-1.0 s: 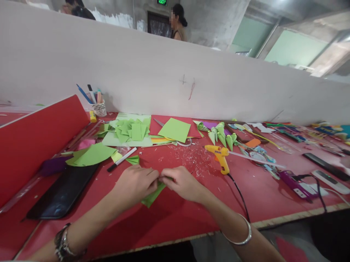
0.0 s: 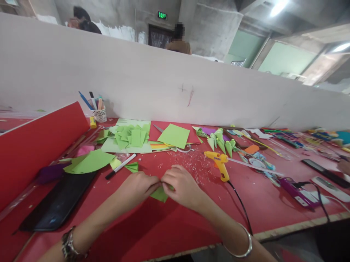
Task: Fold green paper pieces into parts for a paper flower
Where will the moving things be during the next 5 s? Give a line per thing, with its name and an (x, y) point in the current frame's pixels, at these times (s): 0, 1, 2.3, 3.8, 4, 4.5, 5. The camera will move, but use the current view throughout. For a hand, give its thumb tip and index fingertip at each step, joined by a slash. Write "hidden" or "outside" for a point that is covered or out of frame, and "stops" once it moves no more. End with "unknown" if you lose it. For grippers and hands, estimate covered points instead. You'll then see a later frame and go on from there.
green square origami paper: (160, 194) (158, 189) (155, 176) (160, 179) (162, 176) (162, 177) (160, 190)
left hand: (156, 182)/(150, 190) (156, 177)/(153, 182) (151, 175)/(156, 162) (155, 178)/(158, 168) (156, 183)/(161, 170) (150, 176)/(153, 177) (153, 182)/(158, 174)
right hand: (166, 182)/(165, 186) (162, 179)/(161, 185) (165, 172)/(165, 180) (166, 172)/(168, 182) (168, 170)/(168, 178) (170, 172)/(168, 168) (169, 179)/(165, 180)

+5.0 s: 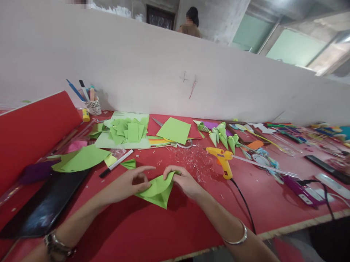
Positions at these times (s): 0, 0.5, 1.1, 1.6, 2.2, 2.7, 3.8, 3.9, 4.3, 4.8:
green square origami paper: (159, 190) (155, 196) (156, 203) (156, 204) (144, 195) (150, 192) (152, 174) (152, 177) (149, 178) (150, 184)
left hand: (151, 182)/(156, 172) (152, 184)/(149, 191) (155, 186)/(152, 191) (157, 188)/(154, 194) (147, 181)/(138, 188) (149, 182)/(147, 187) (146, 175)/(150, 158) (147, 177)/(153, 162) (146, 170)/(150, 167) (154, 179)/(156, 171)
right hand: (168, 178)/(165, 180) (174, 171)/(166, 172) (162, 188)/(159, 192) (163, 191)/(161, 194) (170, 185)/(170, 188) (159, 184)/(161, 189) (166, 169)/(167, 178) (164, 172)/(165, 182) (162, 175)/(160, 178) (161, 183)/(156, 177)

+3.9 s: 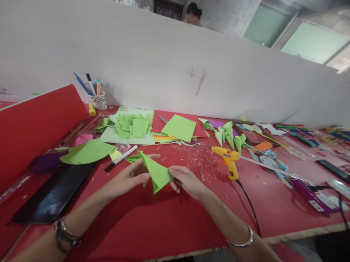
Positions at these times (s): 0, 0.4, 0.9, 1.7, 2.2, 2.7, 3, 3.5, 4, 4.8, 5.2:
green square origami paper: (156, 173) (153, 174) (154, 180) (162, 169) (158, 169) (161, 161) (159, 162) (162, 161) (164, 163) (168, 175) (168, 171)
left hand: (152, 174)/(157, 159) (151, 166)/(154, 163) (158, 175)/(160, 168) (149, 168)/(146, 174) (147, 163)/(144, 172) (150, 167)/(152, 165) (156, 168)/(152, 171) (158, 168)/(154, 173) (159, 171)/(156, 177) (161, 177)/(157, 181) (161, 176)/(161, 177)
right hand: (168, 169)/(169, 179) (166, 172)/(164, 175) (165, 180)/(160, 174) (176, 165)/(175, 154) (174, 172)/(170, 170) (174, 165)/(176, 170) (171, 168)/(175, 173) (168, 171)/(168, 173) (167, 173)/(168, 176) (163, 182)/(162, 184) (164, 180)/(160, 178)

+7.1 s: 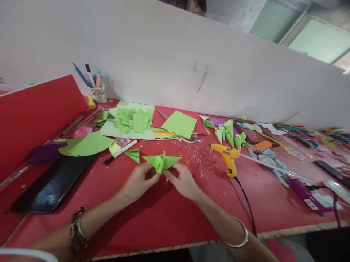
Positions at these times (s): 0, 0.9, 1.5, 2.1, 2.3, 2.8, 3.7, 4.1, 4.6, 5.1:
green square origami paper: (162, 162) (163, 164) (164, 166) (160, 170) (160, 170) (162, 172) (165, 167) (165, 167) (165, 169) (162, 169)
left hand: (158, 173)/(158, 175) (161, 173)/(162, 171) (162, 173)/(160, 174) (158, 169)/(162, 174) (159, 170)/(163, 177) (160, 173)/(164, 183) (163, 175)/(163, 183) (165, 175)/(170, 171) (166, 175)/(167, 179) (161, 168)/(158, 181)
right hand: (163, 171)/(162, 174) (163, 173)/(160, 172) (164, 172)/(160, 177) (165, 171)/(165, 168) (164, 171)/(164, 169) (163, 172)/(162, 169) (165, 169)/(168, 172) (165, 169)/(168, 172) (165, 169)/(169, 155) (162, 171)/(163, 163)

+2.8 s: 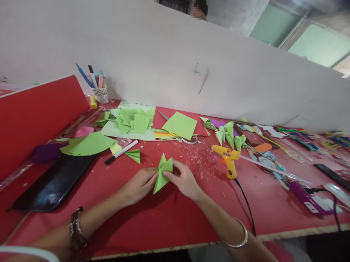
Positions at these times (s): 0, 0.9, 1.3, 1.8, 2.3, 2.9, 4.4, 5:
green square origami paper: (163, 172) (166, 168) (166, 168) (165, 169) (163, 170) (159, 170) (160, 166) (168, 163)
left hand: (161, 173)/(164, 183) (164, 175)/(163, 184) (166, 175)/(170, 172) (166, 175)/(167, 180) (162, 169)/(158, 181) (163, 171)/(162, 184) (162, 175)/(157, 179) (158, 165)/(160, 168)
right hand: (163, 173)/(162, 169) (165, 170)/(168, 172) (166, 169)/(168, 172) (166, 170)/(170, 155) (162, 172)/(164, 163) (162, 172)/(164, 186) (166, 169)/(171, 178) (168, 174)/(169, 161)

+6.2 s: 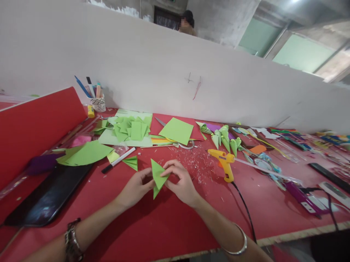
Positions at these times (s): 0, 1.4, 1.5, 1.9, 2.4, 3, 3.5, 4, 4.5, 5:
left hand: (161, 179)/(164, 175) (159, 178)/(160, 181) (160, 180)/(161, 181) (159, 180)/(162, 181) (157, 176)/(156, 177) (158, 177)/(152, 186) (158, 176)/(150, 185) (156, 176)/(146, 186) (158, 177)/(154, 187) (157, 175)/(155, 185)
right hand: (164, 179)/(162, 178) (163, 177)/(161, 180) (162, 180)/(158, 179) (163, 184)/(153, 172) (161, 178)/(159, 174) (160, 179)/(157, 176) (158, 182)/(166, 194) (159, 179)/(165, 193) stops

